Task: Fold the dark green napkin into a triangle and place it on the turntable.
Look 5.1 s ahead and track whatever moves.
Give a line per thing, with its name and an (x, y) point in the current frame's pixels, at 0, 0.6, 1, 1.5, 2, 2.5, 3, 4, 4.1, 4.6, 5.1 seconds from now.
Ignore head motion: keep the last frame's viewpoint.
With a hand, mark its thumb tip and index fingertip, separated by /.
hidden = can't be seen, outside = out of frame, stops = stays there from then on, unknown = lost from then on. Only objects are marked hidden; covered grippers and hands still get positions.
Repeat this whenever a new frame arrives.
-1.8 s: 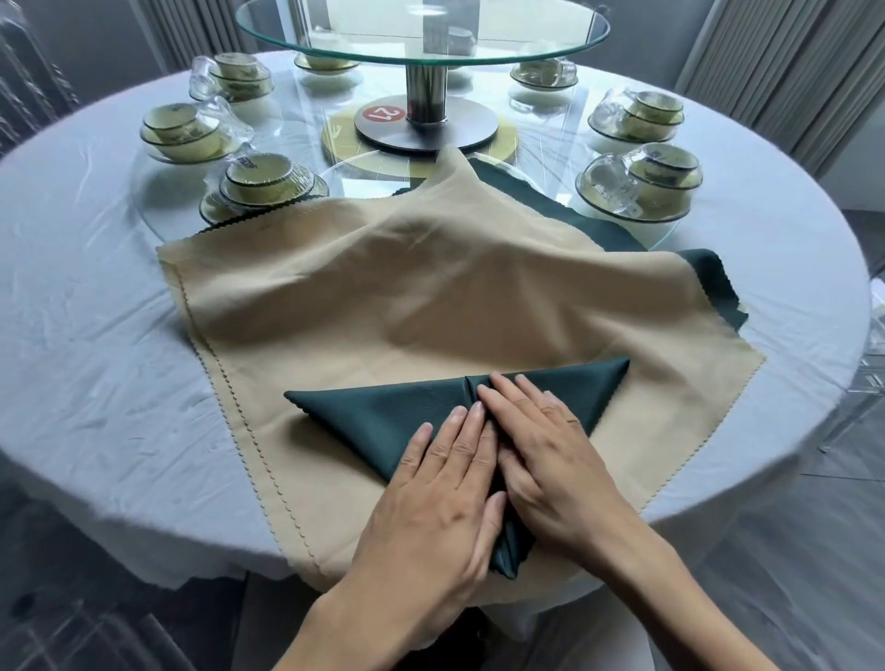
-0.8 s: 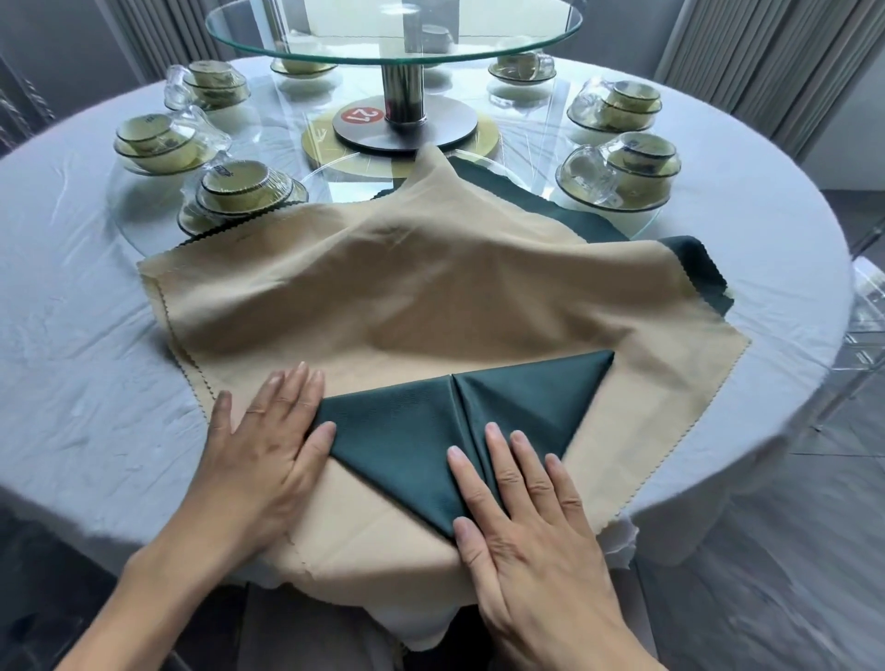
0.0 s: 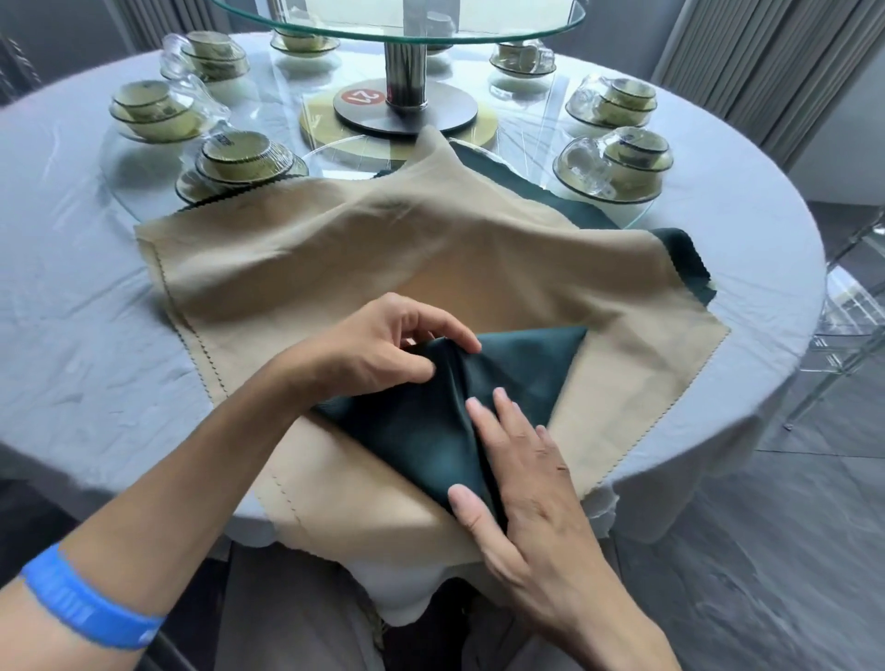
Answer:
dark green napkin: (456, 401) (416, 431) (442, 403) (455, 406) (439, 409) (465, 372) (556, 226) (584, 236) (608, 203) (712, 18) (458, 100)
beige napkin: (429, 284) (429, 284) (429, 284) (429, 284) (429, 284) (429, 284) (429, 284) (435, 308) (434, 300) (447, 367) (436, 490)
stack of beige and green napkins: (519, 196) (519, 196) (519, 196) (519, 196) (519, 196) (519, 196) (519, 196) (530, 203) (520, 203) (482, 281) (470, 385)
left hand: (425, 371)/(482, 356) (397, 414)/(428, 351) (404, 461)/(421, 402) (348, 457)/(374, 435) (401, 417)/(401, 359) (443, 393)/(432, 375) (416, 154)/(408, 156) (414, 145)/(399, 155) (409, 131)/(403, 120) (420, 242)/(436, 220) (357, 417)/(384, 402)
right hand: (453, 484)/(469, 396) (470, 418)/(446, 399) (516, 449)/(502, 389) (582, 450)/(557, 443) (464, 402)/(474, 346) (493, 396)/(492, 381) (559, 300)/(546, 277) (606, 302)/(596, 272) (630, 272)/(620, 242) (725, 75)/(736, 13) (514, 141)/(503, 131)

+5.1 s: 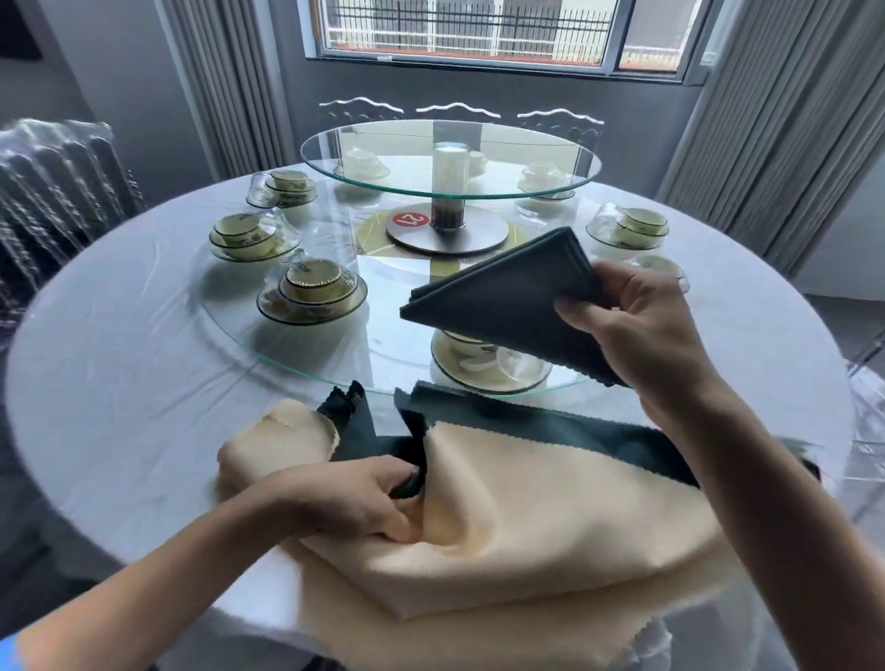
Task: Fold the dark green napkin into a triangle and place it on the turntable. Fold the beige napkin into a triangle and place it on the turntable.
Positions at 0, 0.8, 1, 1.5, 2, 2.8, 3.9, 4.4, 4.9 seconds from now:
dark green napkin: (526, 304) (399, 313) (415, 332) (407, 317) (267, 248) stops
beige napkin: (484, 616) hidden hidden hidden hidden hidden (486, 646) stops
stack of beige and green napkins: (512, 498) (484, 509) (484, 509) (484, 509) (484, 509) (484, 509) (484, 505) (492, 512) (508, 487)
left hand: (412, 534)/(434, 517) (396, 329)/(382, 324) (397, 361)/(396, 349) (377, 354)/(361, 368) (361, 371)/(347, 364) (428, 402)/(432, 397) (362, 383)/(373, 362) (381, 380)/(378, 368) (419, 448)/(416, 399)
right hand: (558, 305)/(548, 296) (423, 286)/(422, 276) (397, 354)/(417, 368) (413, 357)/(421, 360) (433, 384)/(455, 402) (565, 381)/(583, 394) (512, 422)/(523, 416) (519, 470)/(550, 456) (576, 430)/(595, 440)

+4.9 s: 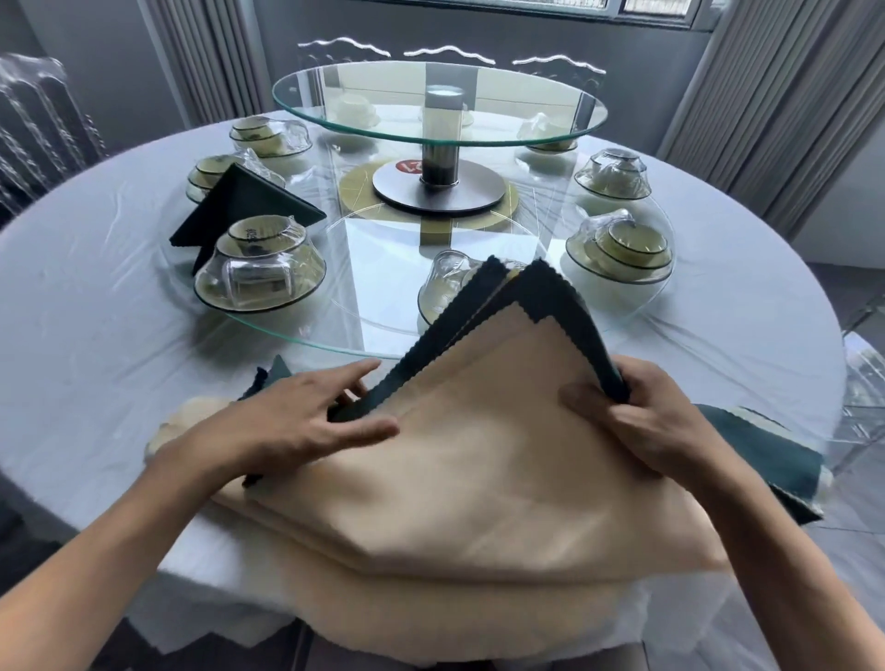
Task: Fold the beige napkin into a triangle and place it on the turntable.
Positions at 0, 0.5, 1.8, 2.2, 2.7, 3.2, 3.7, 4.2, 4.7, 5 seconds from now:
beige napkin: (463, 609) (463, 609) (438, 376) (445, 400) (432, 414) (432, 414) (425, 420) (453, 407) (479, 440) (488, 424)
stack of beige and green napkins: (491, 450) (492, 443) (438, 269) (442, 286) (431, 297) stops
left hand: (394, 409)/(395, 359) (397, 353)/(395, 338) (291, 237)/(279, 239) (364, 332)/(362, 308) (342, 433)/(342, 373) (310, 604)/(347, 529) (319, 589)/(343, 578) (349, 402)/(353, 430) (387, 388)/(367, 438) (416, 437)/(413, 405)
right hand: (564, 391)/(584, 402) (579, 382)/(617, 395) (550, 169)/(543, 163) (488, 238)/(490, 235) (447, 387)/(451, 317) (435, 495)/(423, 425) (433, 507)/(419, 435) (550, 507)/(523, 475) (620, 462)/(640, 488) (581, 437)/(582, 408)

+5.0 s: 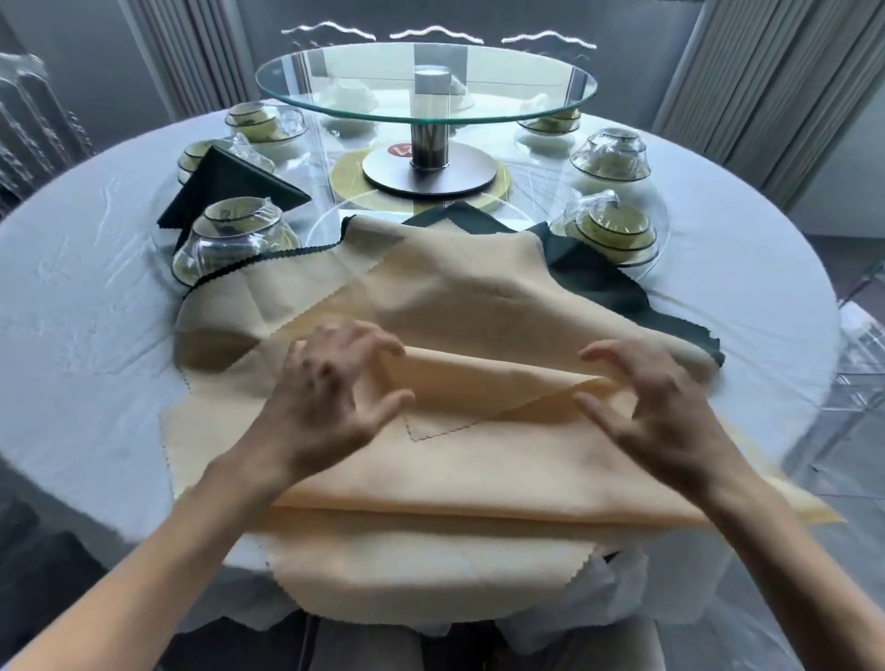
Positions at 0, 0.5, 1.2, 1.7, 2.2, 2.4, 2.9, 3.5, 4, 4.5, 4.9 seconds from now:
beige napkin: (484, 401) (470, 413) (464, 418) (469, 392) (468, 393) (469, 385) stops
left hand: (411, 413)/(407, 382) (404, 527)/(427, 518) (413, 500)/(444, 435) (426, 492)/(449, 441) (434, 502)/(440, 447) (426, 490)/(436, 434) (421, 465)/(427, 421) (431, 472)/(437, 418) (430, 473)/(436, 424) (430, 482)/(438, 430) (434, 474)/(438, 434)
right hand: (573, 407)/(574, 379) (548, 468)/(538, 453) (496, 341)/(498, 321) (530, 249)/(526, 233) (527, 254)/(527, 241) (529, 244)/(530, 232) (525, 233)/(526, 224) (521, 263)/(531, 249) (535, 273)/(538, 252) (541, 279)/(530, 266) (542, 272)/(526, 267)

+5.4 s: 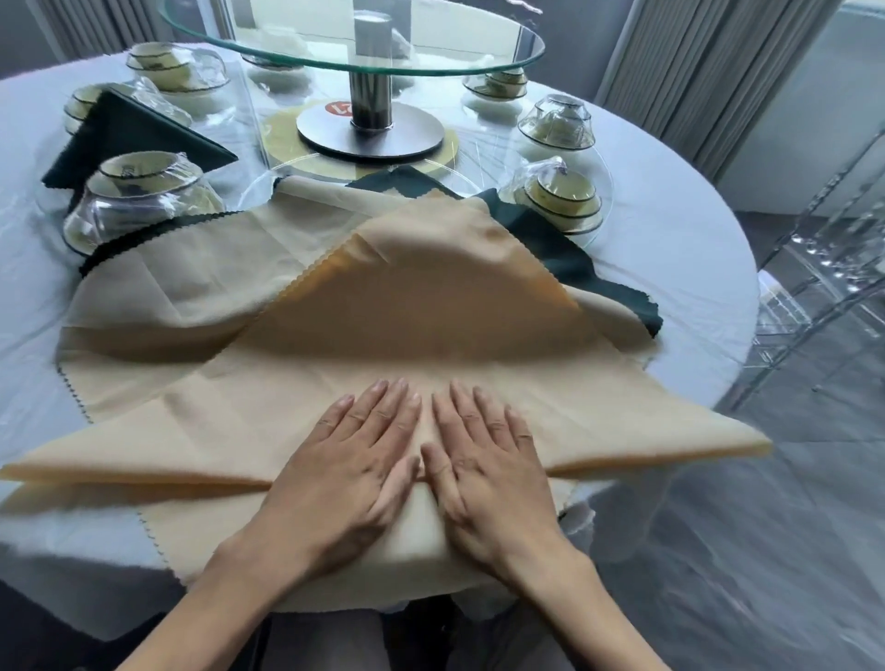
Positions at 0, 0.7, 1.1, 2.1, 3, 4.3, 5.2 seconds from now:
beige napkin: (429, 360) (429, 360) (431, 367) (411, 422) (424, 407) stops
left hand: (403, 454)/(401, 399) (398, 457)/(399, 384) (118, 492)/(161, 422) (164, 275)/(181, 267) (325, 279)/(318, 264) (232, 436)/(228, 415) (239, 434)/(239, 415)
right hand: (460, 443)/(461, 381) (451, 463)/(464, 422) (448, 466)/(460, 413) (378, 571)/(358, 531) (381, 492)/(382, 453) (358, 450)/(356, 423) (350, 410)/(345, 363)

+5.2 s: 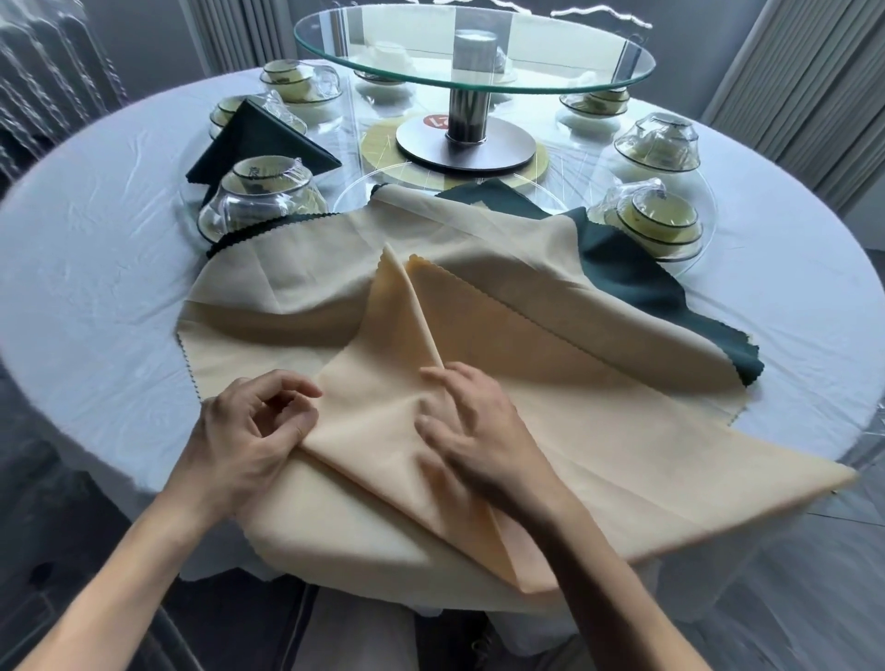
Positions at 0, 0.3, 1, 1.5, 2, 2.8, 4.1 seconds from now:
beige napkin: (491, 422) (482, 420) (497, 418) (497, 418) (490, 424) (473, 417) (430, 414)
left hand: (317, 418)/(319, 401) (324, 415)/(328, 407) (413, 462)/(394, 419) (348, 422)/(333, 375) (500, 534)/(444, 437) (519, 574)/(445, 447) (368, 573)/(450, 509)
right hand: (418, 412)/(418, 366) (415, 390)/(414, 334) (426, 481)/(431, 423) (403, 541)/(447, 458) (654, 560)/(625, 470) (598, 283)/(600, 280) (458, 286)/(452, 287)

